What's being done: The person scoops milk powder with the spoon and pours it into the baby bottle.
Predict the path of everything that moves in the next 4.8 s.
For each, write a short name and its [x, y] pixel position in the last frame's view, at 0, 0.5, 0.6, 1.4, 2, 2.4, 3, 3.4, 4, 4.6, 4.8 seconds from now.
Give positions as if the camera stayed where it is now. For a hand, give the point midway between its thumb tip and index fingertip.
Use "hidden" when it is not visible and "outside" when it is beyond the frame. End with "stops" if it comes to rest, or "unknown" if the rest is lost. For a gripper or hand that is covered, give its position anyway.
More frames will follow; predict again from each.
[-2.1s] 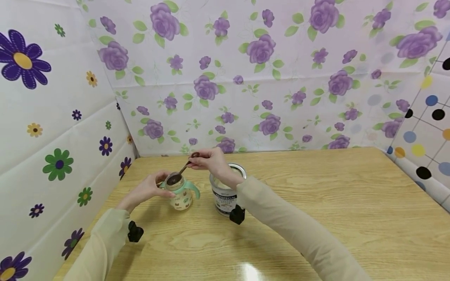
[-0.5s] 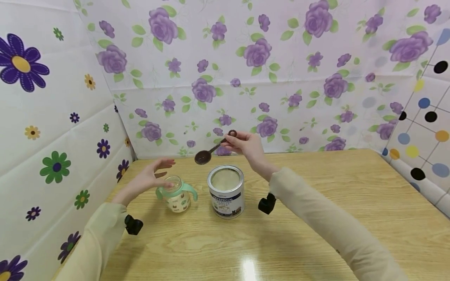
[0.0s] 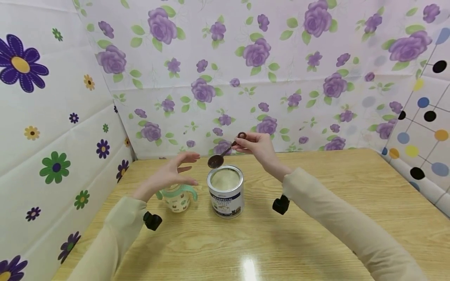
dark brown measuring spoon: [226, 152] [231, 161] [231, 163] [229, 166] [224, 172] [222, 176] [223, 182] [224, 182] [229, 179] [232, 177] [233, 175]
left hand: [197, 167] [213, 174] [214, 176] [216, 177] stops
right hand: [233, 140] [236, 148] [236, 149] [229, 158] [225, 166] [222, 168] [223, 175] [224, 175] [228, 173] [233, 166] [236, 162]

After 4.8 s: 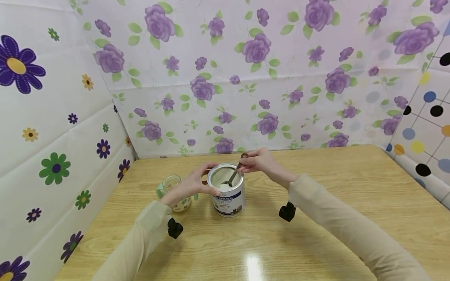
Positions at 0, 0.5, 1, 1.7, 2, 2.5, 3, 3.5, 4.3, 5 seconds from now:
dark brown measuring spoon: [234, 173] [237, 167] [236, 166] [238, 163] [238, 163] [237, 162] [228, 157] [208, 157] [187, 162] [182, 164]
left hand: [218, 177] [217, 177] [218, 177] [217, 176] [215, 175] [192, 164] [176, 168] [171, 178] [172, 183] [173, 185]
right hand: [236, 161] [243, 155] [244, 154] [245, 151] [245, 151] [245, 150] [237, 146] [219, 145] [197, 150] [190, 151]

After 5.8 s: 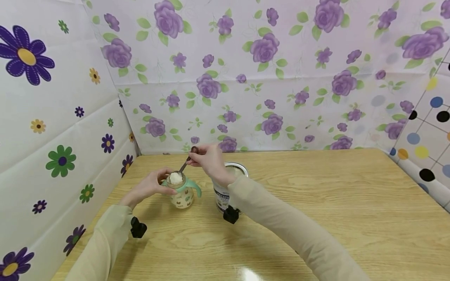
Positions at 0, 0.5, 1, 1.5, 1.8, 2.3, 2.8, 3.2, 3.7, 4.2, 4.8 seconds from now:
dark brown measuring spoon: [184, 166] [182, 171] [182, 172] [182, 172] [183, 168] [186, 161] [198, 153] [214, 150] [235, 154] [240, 169] [239, 171]
right hand: [187, 154] [184, 159] [186, 162] [187, 162] [188, 158] [194, 149] [209, 142] [225, 137] [244, 140] [242, 156] [240, 161]

